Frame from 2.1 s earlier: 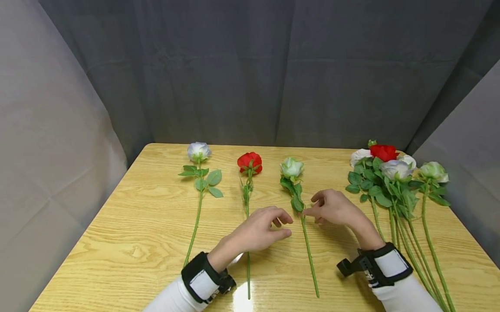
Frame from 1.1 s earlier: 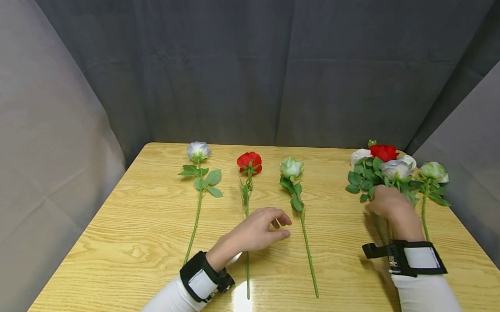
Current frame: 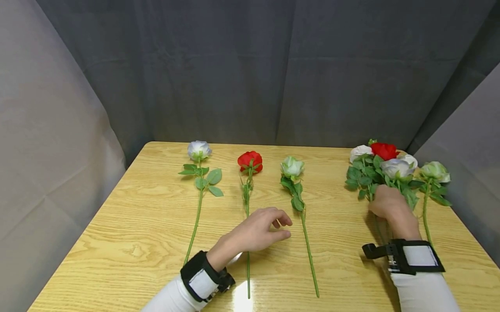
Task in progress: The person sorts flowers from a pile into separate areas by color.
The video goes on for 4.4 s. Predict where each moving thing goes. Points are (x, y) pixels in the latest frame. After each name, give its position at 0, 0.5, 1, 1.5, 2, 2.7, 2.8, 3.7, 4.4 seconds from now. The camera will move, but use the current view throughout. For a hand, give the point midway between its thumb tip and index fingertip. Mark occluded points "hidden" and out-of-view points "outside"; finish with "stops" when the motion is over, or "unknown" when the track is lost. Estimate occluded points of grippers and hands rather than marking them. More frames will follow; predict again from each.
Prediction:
white rose spray with bud: (366, 185) (363, 178) (360, 172) (357, 160) (355, 155) (353, 157) (353, 158) (347, 155) (323, 160)
left hand: (291, 228) (291, 228) (291, 227) (289, 224) (289, 224) (289, 224) (289, 225) (289, 225) (290, 212)

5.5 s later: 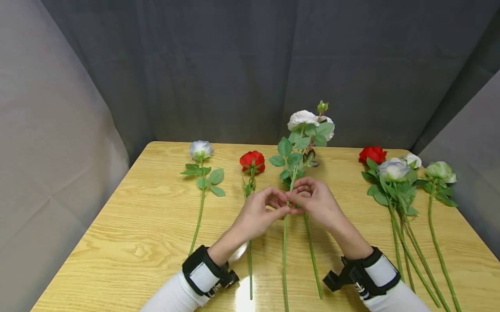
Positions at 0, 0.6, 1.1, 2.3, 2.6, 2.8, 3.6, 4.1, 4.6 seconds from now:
white rose spray with bud: (296, 166) (293, 167) (292, 169) (293, 171) (300, 173) (309, 174) (336, 186) (348, 190) (355, 193)
left hand: (289, 204) (288, 204) (291, 206) (293, 208) (294, 210) (294, 212) (293, 221) stops
right hand: (291, 190) (288, 189) (291, 187) (293, 187) (300, 188) (308, 190) (335, 202) (350, 207) (360, 209)

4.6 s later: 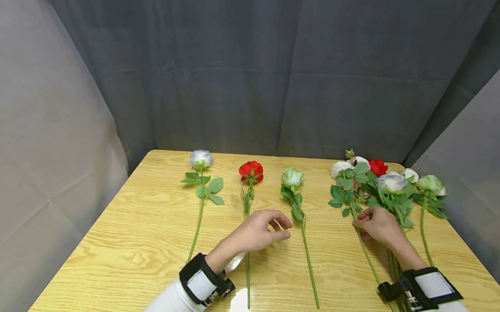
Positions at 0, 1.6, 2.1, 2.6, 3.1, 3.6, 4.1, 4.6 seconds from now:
pale blue rose: (402, 216) (402, 216) (406, 218) (409, 219) (409, 212) (401, 209) (395, 203) (390, 193)

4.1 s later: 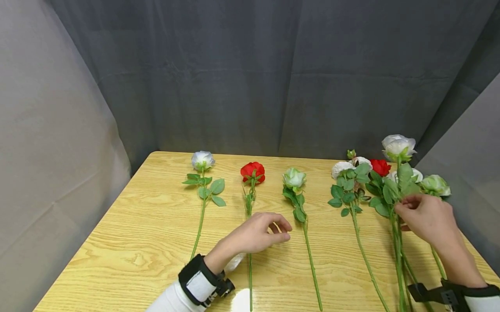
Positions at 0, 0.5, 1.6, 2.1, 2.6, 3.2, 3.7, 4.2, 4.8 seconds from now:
pale blue rose: (398, 204) (393, 193) (326, 202) (302, 209) (294, 210) (290, 210) (284, 207) (277, 202) (259, 194)
left hand: (291, 234) (291, 234) (292, 221) (295, 219) (296, 222) (292, 219) (287, 216) (279, 213) (263, 202)
right hand: (399, 204) (390, 193) (325, 201) (303, 208) (294, 210) (290, 212) (296, 214) (309, 211) (318, 211)

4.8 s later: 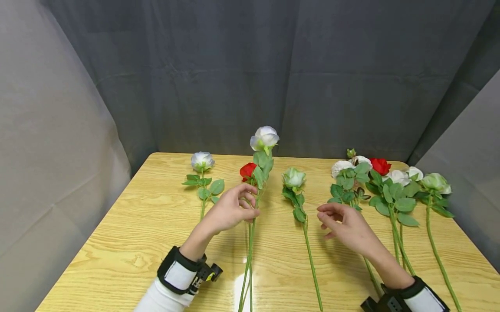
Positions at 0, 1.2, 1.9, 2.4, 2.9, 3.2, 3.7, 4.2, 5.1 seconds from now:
pale blue rose: (258, 194) (219, 196) (204, 198) stops
pale blue rose: (203, 205) (203, 205) (196, 199) stops
left hand: (262, 202) (222, 198) (206, 206) (205, 208) (208, 208) (209, 206) stops
right hand: (318, 211) (326, 214) (329, 215) (339, 217) (352, 228) (362, 229) (381, 234) (393, 239) (409, 238)

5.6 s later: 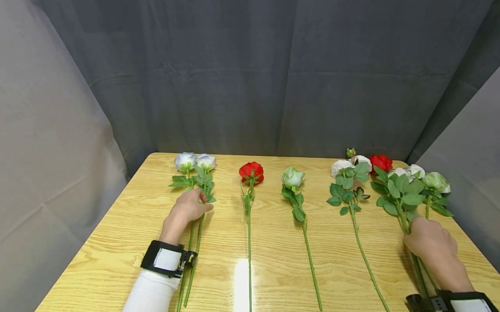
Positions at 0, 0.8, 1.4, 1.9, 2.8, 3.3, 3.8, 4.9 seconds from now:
red rose: (400, 210) (393, 204) (374, 199) (361, 199) (348, 200) (339, 200) (328, 200) (302, 203)
left hand: (210, 204) (213, 200) (218, 198) (219, 205) (215, 210) (226, 198) (242, 199) (273, 205)
right hand: (411, 237) (396, 223) (376, 215) (364, 216) (350, 219) (340, 218) (329, 220) (304, 225)

